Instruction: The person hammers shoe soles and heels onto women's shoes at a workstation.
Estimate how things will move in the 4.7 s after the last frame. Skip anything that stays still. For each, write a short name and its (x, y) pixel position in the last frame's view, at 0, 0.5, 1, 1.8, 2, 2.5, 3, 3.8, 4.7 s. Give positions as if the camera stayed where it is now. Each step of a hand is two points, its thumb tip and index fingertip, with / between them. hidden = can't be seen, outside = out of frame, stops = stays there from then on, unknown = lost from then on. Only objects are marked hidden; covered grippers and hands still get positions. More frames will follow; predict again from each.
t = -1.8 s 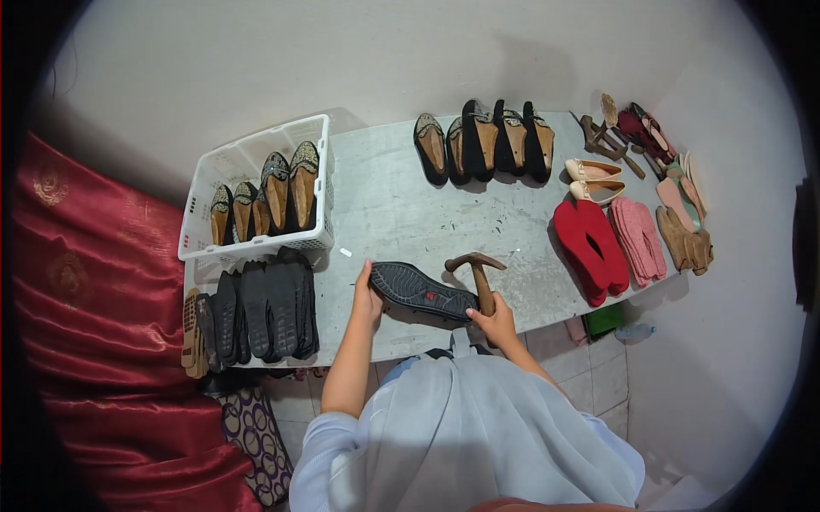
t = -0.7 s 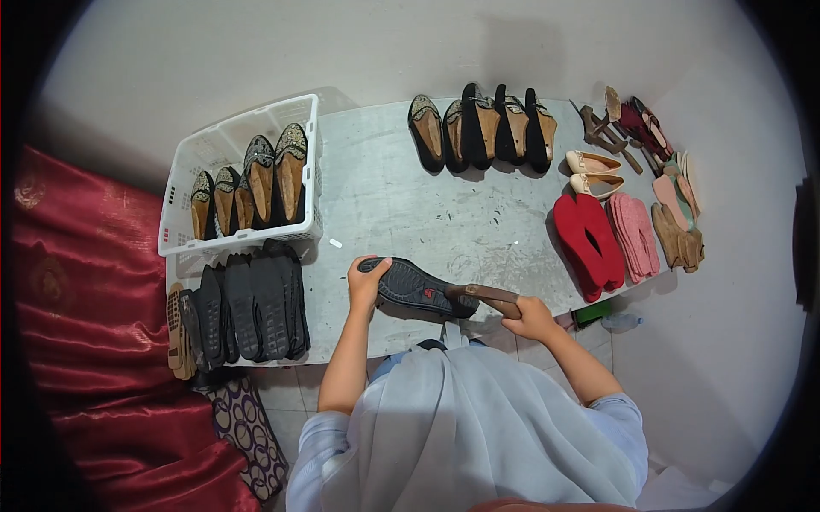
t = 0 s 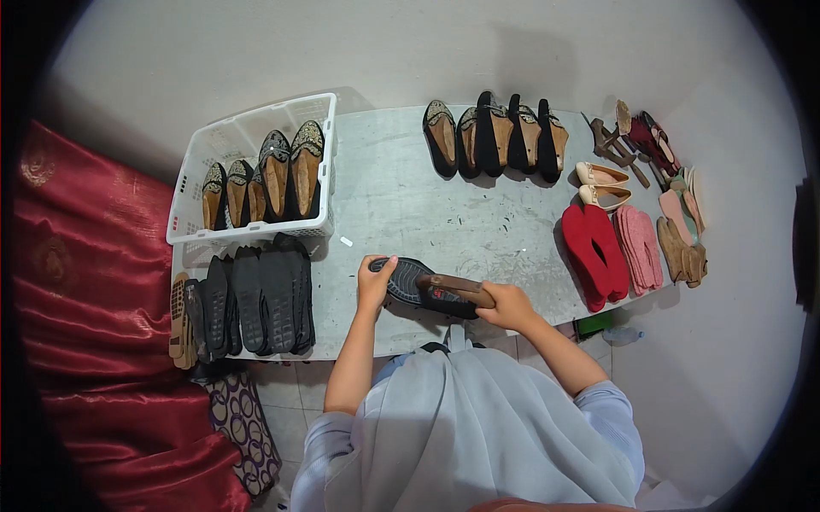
wooden-handled hammer: (459, 289) (476, 280) (423, 269) (486, 310) (503, 320) (529, 278) (517, 270) (524, 278) (524, 278)
black patterned flat shoe with sole: (422, 285) (426, 292) (419, 289) (430, 287) (431, 288) (430, 288) (431, 288) (425, 276) (421, 247)
left hand: (394, 258)/(388, 260) (366, 257)/(382, 264) (359, 257)/(380, 262) (374, 243)/(385, 252) (373, 243)/(384, 253) (372, 245)/(384, 254) (372, 243)/(385, 253) (378, 235)/(373, 223) (370, 193)/(402, 190)
right hand: (479, 311)/(481, 294) (488, 304)/(492, 292) (439, 293)/(441, 278) (503, 332)/(507, 319) (517, 342)/(522, 331) (534, 302)/(542, 291) (522, 290)/(534, 278) (453, 312)/(439, 273) (465, 264)/(421, 261)

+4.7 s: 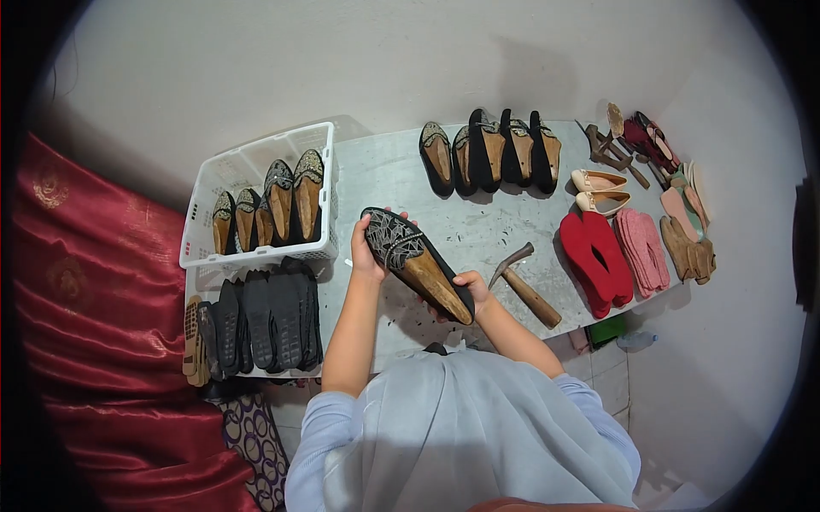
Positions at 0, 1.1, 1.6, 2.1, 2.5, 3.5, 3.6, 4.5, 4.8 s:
black patterned flat shoe with sole: (416, 264) (351, 301) (245, 259) (226, 198) (250, 205) stops
left hand: (365, 216)/(395, 211) (283, 292)/(307, 273) (203, 226)/(214, 223) (202, 157)/(214, 157) (241, 169)/(252, 173) (223, 181)/(231, 179) (213, 187)/(221, 180) (333, 256)/(336, 245) (349, 264)/(351, 258)
right hand: (459, 278)/(417, 278) (390, 284)/(377, 300) (270, 264)/(267, 267) (229, 238)/(254, 205) (242, 236)/(267, 224) (247, 260)/(239, 247) (259, 261)/(252, 246) (471, 231)/(474, 230) (492, 176)/(495, 181)

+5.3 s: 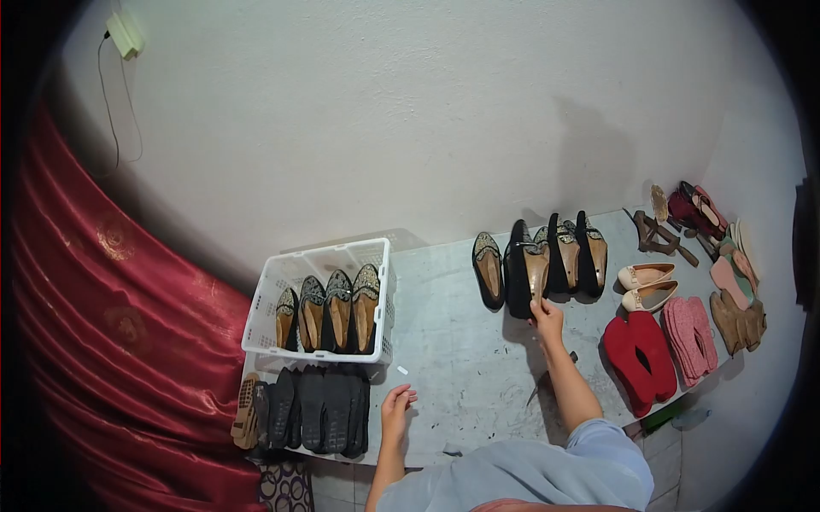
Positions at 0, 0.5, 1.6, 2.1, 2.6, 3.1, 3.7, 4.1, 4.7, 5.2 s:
black patterned shoe on wooden last: (524, 269) (424, 376) (423, 398) (425, 396) (434, 396) (439, 400) (487, 413) (466, 398) (488, 386) (474, 386)
black rubber sole: (311, 408) (311, 408) (311, 408) (311, 404) (306, 405) (262, 399) (383, 384) (434, 382) (462, 359) (446, 352)
left hand: (405, 392)/(411, 386) (383, 373)/(407, 356) (306, 410)/(300, 403) (321, 418)/(293, 401) (302, 409)/(294, 405) (255, 421)/(259, 385) (364, 403)/(377, 350) (400, 378)/(441, 344) (444, 359)/(477, 341) (458, 369)/(467, 338)
right hand: (532, 301)/(531, 297) (470, 415)/(469, 395) (418, 411)/(428, 374) (419, 412)/(432, 370) (427, 414)/(441, 370) (433, 421)/(448, 374) (471, 438)/(511, 391) (463, 432)/(489, 393) (475, 419)/(504, 385) (471, 420)/(486, 384)

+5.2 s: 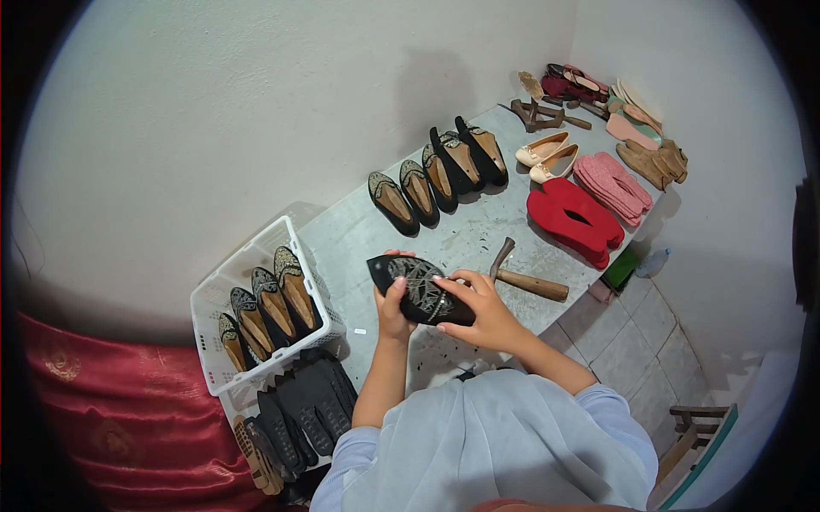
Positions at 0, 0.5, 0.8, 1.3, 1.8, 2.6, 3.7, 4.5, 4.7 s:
black patterned shoe on wooden last: (427, 292) (410, 310) (407, 310) (411, 324) (413, 336) (424, 340) (450, 324) (442, 329) (442, 327)
black rubber sole: (383, 275) (406, 320) (404, 320) (411, 313) (413, 326) (422, 332) (448, 319) (439, 323) (440, 322)
left hand: (401, 281)/(396, 252) (325, 292)/(344, 265) (331, 289)/(349, 266) (337, 303)/(357, 313) (361, 327)/(365, 335) (379, 338)/(366, 330) (409, 327)/(403, 324) (417, 331)/(406, 327) (405, 330)/(376, 327)
right hand: (444, 326)/(437, 282) (466, 280)/(436, 303) (468, 332)/(445, 314) (468, 326)/(446, 306) (468, 331)/(446, 317) (467, 342)/(463, 309) (495, 326)/(489, 295) (483, 331)/(476, 296) (484, 330)/(475, 296)

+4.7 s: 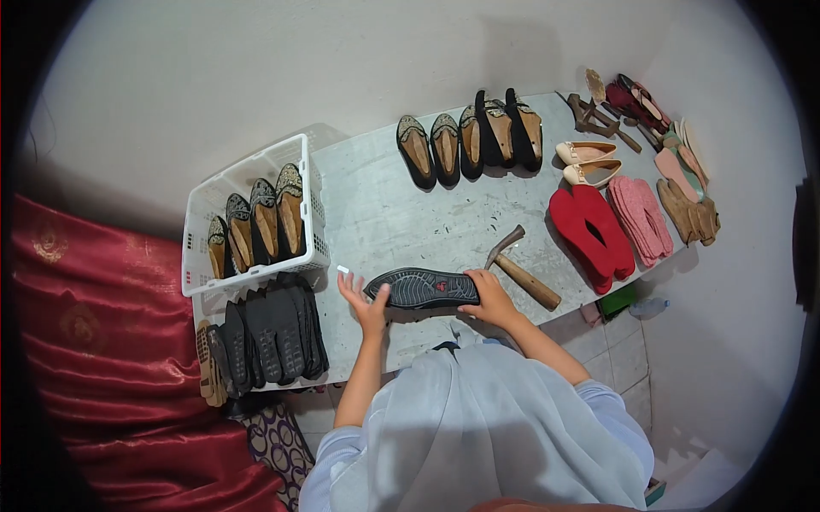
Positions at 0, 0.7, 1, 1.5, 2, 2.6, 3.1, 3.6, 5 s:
wooden-handled hammer: (521, 276) (514, 271) (514, 270) (533, 255) (525, 285) (506, 292) (513, 291) (506, 291) (490, 287)
left hand: (384, 284)/(358, 271) (453, 305)/(447, 273) (451, 304)/(442, 271) (444, 295)/(429, 266) (454, 294)/(442, 265) (456, 295)/(443, 265) (458, 293)/(446, 266) (437, 304)/(421, 266) (436, 307)/(420, 272)
right hand: (463, 310)/(467, 273) (519, 290)/(535, 269) (519, 291)/(535, 284) (526, 271)/(532, 280) (509, 310)/(514, 313) (502, 323)/(507, 319) (502, 321)/(508, 314) (500, 323)/(505, 318) (490, 320)/(494, 305)

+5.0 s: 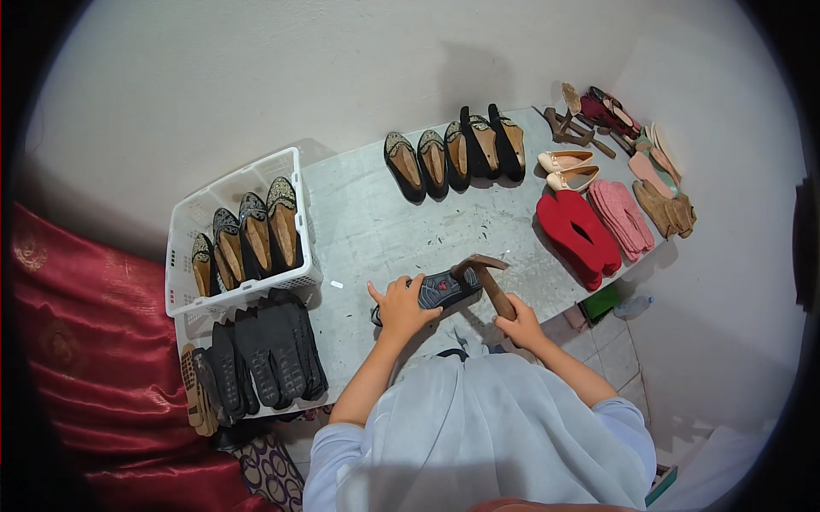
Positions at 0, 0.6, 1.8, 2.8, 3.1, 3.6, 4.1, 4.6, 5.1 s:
wooden-handled hammer: (492, 288) (484, 284) (486, 306) (505, 281) (512, 290) (491, 307) (475, 308) (473, 297) (468, 296)
left hand: (440, 312)/(422, 278) (440, 312)/(421, 279) (427, 319)/(405, 283) (430, 321)/(407, 284) (429, 321)/(408, 284) (429, 321)/(409, 284) (429, 323)/(405, 282) (425, 320)/(386, 281) (394, 307)/(396, 313)
right hand: (495, 320)/(497, 305) (486, 317)/(491, 311) (494, 336)/(500, 327) (507, 313)/(511, 306) (509, 322)/(514, 315) (496, 340)/(501, 330) (485, 337)/(488, 326) (480, 327)/(483, 317) (474, 328)/(475, 317)

